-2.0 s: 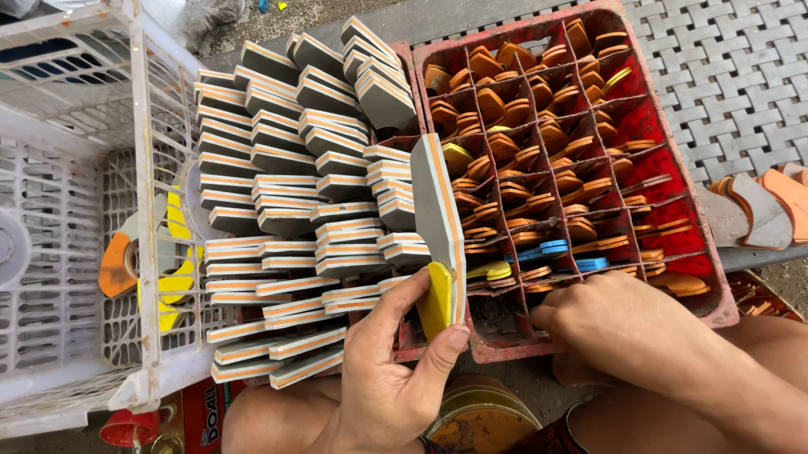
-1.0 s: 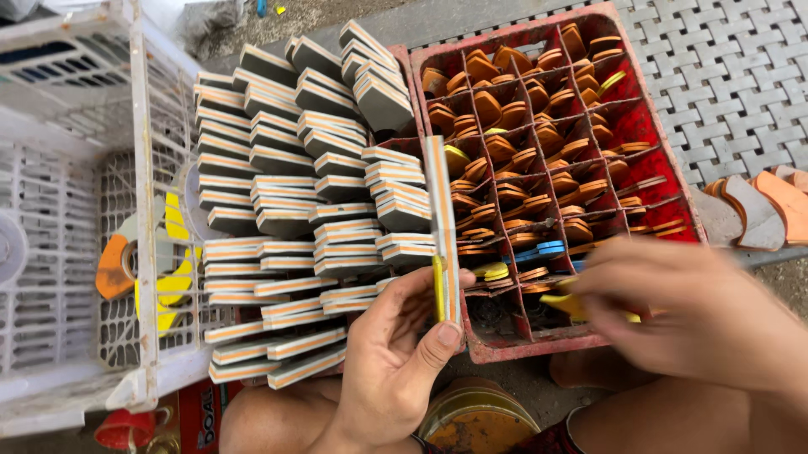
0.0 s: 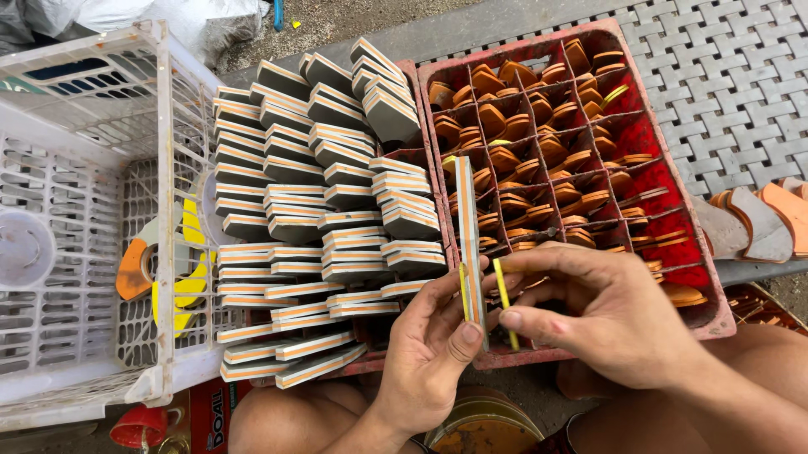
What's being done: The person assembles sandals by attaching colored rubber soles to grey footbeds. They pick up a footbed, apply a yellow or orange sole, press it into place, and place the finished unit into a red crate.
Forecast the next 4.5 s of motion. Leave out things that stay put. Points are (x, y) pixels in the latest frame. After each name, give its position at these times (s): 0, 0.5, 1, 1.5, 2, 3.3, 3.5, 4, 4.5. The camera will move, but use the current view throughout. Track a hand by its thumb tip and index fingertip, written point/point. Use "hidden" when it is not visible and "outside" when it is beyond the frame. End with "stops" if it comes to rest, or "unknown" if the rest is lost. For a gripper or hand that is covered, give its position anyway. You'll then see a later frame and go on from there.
grey layered footbed with a yellow end: (468, 246) (472, 250) (476, 248) (482, 251) (504, 272) (508, 273) (506, 273) (502, 271) (488, 270)
yellow rubber sole piece: (505, 303) (488, 303) (489, 302) (496, 299) (499, 336) (512, 339) (513, 338) (509, 339) (495, 330)
left hand: (475, 325)/(477, 270) (480, 330)/(482, 278) (486, 330)/(488, 274) (506, 358)/(492, 266) (484, 384)/(507, 298) (496, 324)/(514, 305) (496, 323)/(514, 305) (493, 323)/(512, 321) (481, 323)/(505, 326)
right hand: (517, 319)/(504, 266) (498, 317)/(487, 270) (500, 311)/(489, 267) (503, 307)/(496, 263) (518, 287)/(521, 229) (503, 298)/(516, 259) (495, 296)/(518, 260) (494, 295)/(501, 252) (499, 292)/(503, 258)

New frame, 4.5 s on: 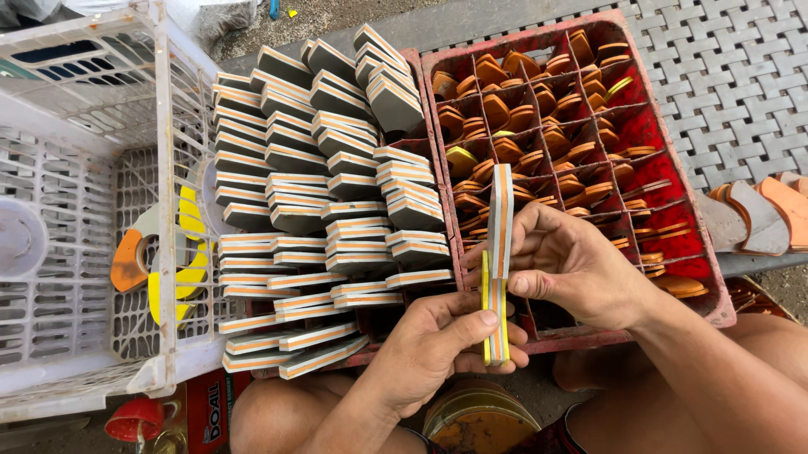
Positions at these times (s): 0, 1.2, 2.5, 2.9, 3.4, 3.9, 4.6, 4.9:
grey layered footbed with a yellow end: (499, 262) (530, 258) (523, 252) (499, 260) (494, 263) (525, 256) (521, 304) (524, 340)
yellow rubber sole piece: (505, 322) hidden hidden (515, 338) (510, 338) (515, 348) (522, 362) (528, 382)
left hand: (491, 314)/(514, 318) (490, 318)/(495, 283) (486, 312)/(516, 313) (501, 319)/(526, 314) (500, 318)/(527, 308) (503, 339)/(529, 298) (467, 271)/(531, 316) (492, 269)/(542, 319)
right hand: (511, 283)/(513, 250) (498, 285)/(479, 242) (503, 291)/(479, 256) (484, 284)/(476, 274) (477, 286)/(472, 272) (496, 282)/(481, 276) (566, 258)/(507, 291) (585, 314)/(502, 304)

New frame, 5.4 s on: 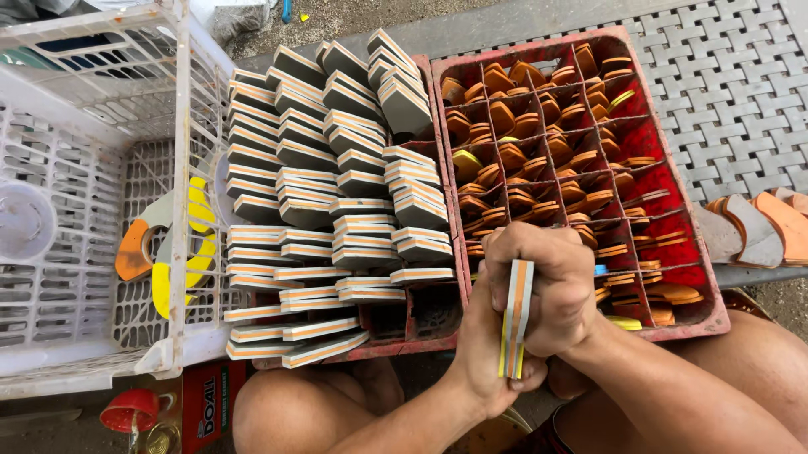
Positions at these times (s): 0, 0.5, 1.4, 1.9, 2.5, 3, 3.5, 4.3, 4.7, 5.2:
grey layered footbed with a yellow end: (516, 315) (507, 273) (507, 253) (402, 233) (123, 224) (165, 203) stops
yellow rubber sole piece: (520, 357) (520, 314) hidden hidden hidden hidden hidden hidden hidden hidden
grey layered footbed with orange stripe: (371, 295) (371, 295) (371, 295) (371, 295) (371, 295) (371, 295) (371, 295) (372, 323) (517, 357) (574, 234)
left hand: (482, 262)/(531, 302) (484, 255)/(529, 310) (438, 251)/(500, 250) (314, 290)/(318, 276) (83, 227)/(71, 247) (362, 365)/(347, 337) (397, 356)/(389, 328) (340, 347)/(352, 315) (465, 350)/(495, 337) (526, 308)/(535, 278)
right hand: (583, 305)/(499, 278) (593, 198)/(488, 242) (474, 287)/(465, 251) (555, 261)/(535, 187) (549, 245)/(556, 220) (544, 275)/(553, 261) (493, 294)/(504, 277) (513, 301)/(526, 282) (527, 369)/(527, 317) (604, 202)/(601, 166)

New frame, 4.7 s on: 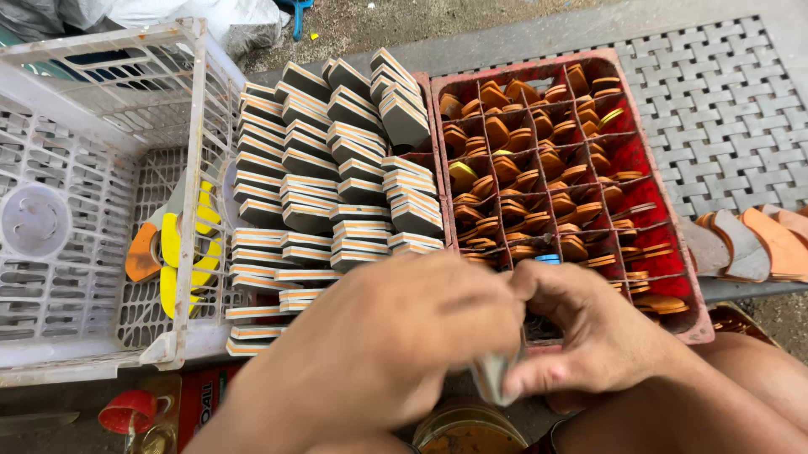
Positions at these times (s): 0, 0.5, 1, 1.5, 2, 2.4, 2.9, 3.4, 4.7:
grey layered footbed with orange stripe: (496, 359) (558, 246) (475, 237) (491, 244) (487, 245) (478, 242) (493, 241) (479, 237) (532, 251)
orange rubber sole piece: hidden hidden hidden hidden hidden (583, 319) (527, 293) (492, 275) (506, 308)
left hand: (448, 352)/(474, 338) (511, 317)/(522, 289) (466, 306)/(475, 283) (483, 306)/(490, 286) (482, 304)/(488, 286) (465, 296)/(479, 281) (497, 321)/(493, 278) (492, 317)/(487, 272) (491, 306)/(479, 295)
right hand: (509, 374)/(512, 325) (587, 217)/(584, 183) (548, 313)/(553, 300) (543, 320)/(550, 308) (539, 319)/(552, 309) (610, 286)/(611, 285) (531, 299)/(527, 255) (484, 293)/(489, 263) (509, 283)/(497, 258)

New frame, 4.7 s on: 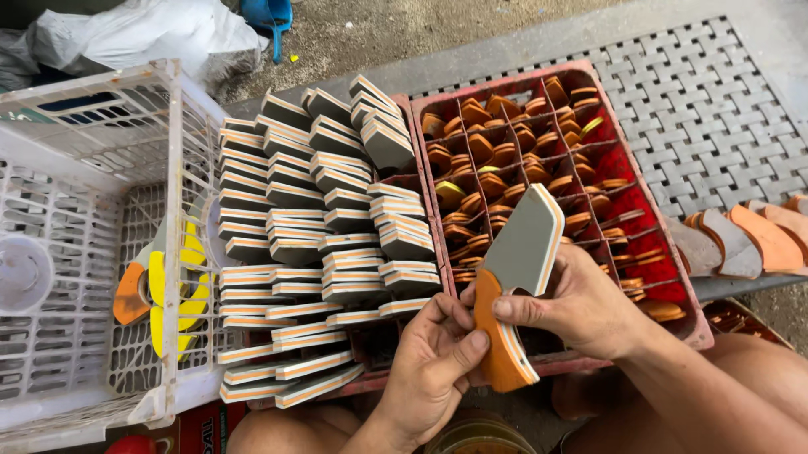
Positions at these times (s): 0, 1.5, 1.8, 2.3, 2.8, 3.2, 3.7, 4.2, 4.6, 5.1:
grey layered footbed with orange stripe: (518, 277) (506, 282) (503, 282) (497, 285) (507, 286) (514, 292) (509, 286) (511, 299) (554, 336) (501, 288)
orange rubber sole piece: (497, 334) (485, 316) (485, 313) (481, 309) (483, 315) (485, 320) (484, 318) (500, 347) (525, 381) (474, 335)
left hand: (483, 333)/(471, 322) (492, 334)/(478, 324) (493, 332)/(479, 324) (489, 329)/(478, 322) (489, 335)/(475, 323) (497, 344)/(483, 329) (493, 339)/(479, 322) (506, 358)/(495, 333) (480, 316)/(526, 332) (433, 300)/(472, 319)
right hand: (498, 310)/(485, 283) (493, 301)/(489, 271) (492, 303)/(488, 265) (484, 304)/(485, 270) (489, 316)/(479, 291) (490, 320)/(486, 292) (491, 311)/(484, 293) (594, 255)/(496, 260) (609, 261)/(522, 320) (606, 265)/(496, 251)

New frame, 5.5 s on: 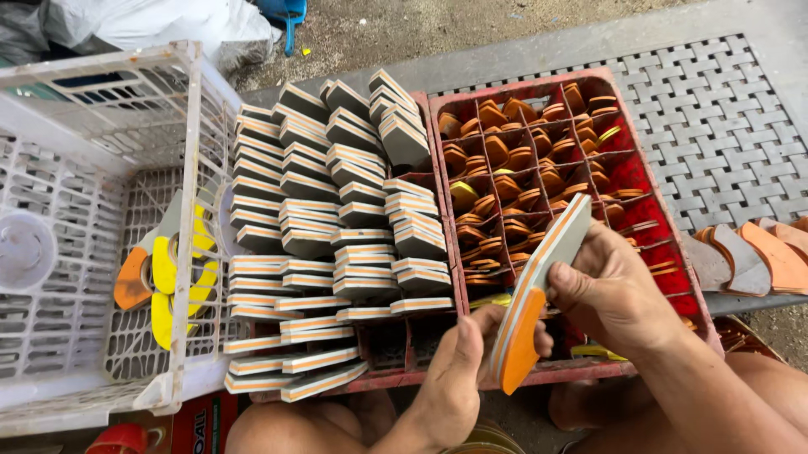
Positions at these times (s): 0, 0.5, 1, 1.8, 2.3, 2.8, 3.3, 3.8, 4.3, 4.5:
grey layered footbed with orange stripe: (537, 288) (550, 327) (540, 332) (542, 333) (455, 318) (476, 319) (488, 327) (484, 323) (494, 325) (493, 324)
orange rubber sole piece: (521, 340) (551, 381) (545, 381) (517, 408) (481, 375) (493, 373) (497, 378) (491, 374) (495, 379) (495, 380)
left hand: (457, 319)/(529, 331) (513, 331)/(548, 377) (511, 339)/(544, 389) (548, 366)/(552, 324) (488, 328)/(488, 301) (500, 330)/(492, 294) (507, 337)/(496, 294) (503, 335)/(492, 291) (509, 340)/(497, 295) (509, 342)/(496, 296)
right hand: (558, 265)/(548, 231) (612, 333)/(545, 292) (577, 329)/(542, 319) (569, 333)/(541, 310) (567, 349)/(558, 317) (556, 347)/(553, 325) (560, 347)/(555, 312) (558, 337)/(554, 310) (551, 341)/(549, 313) (551, 340)/(549, 312)

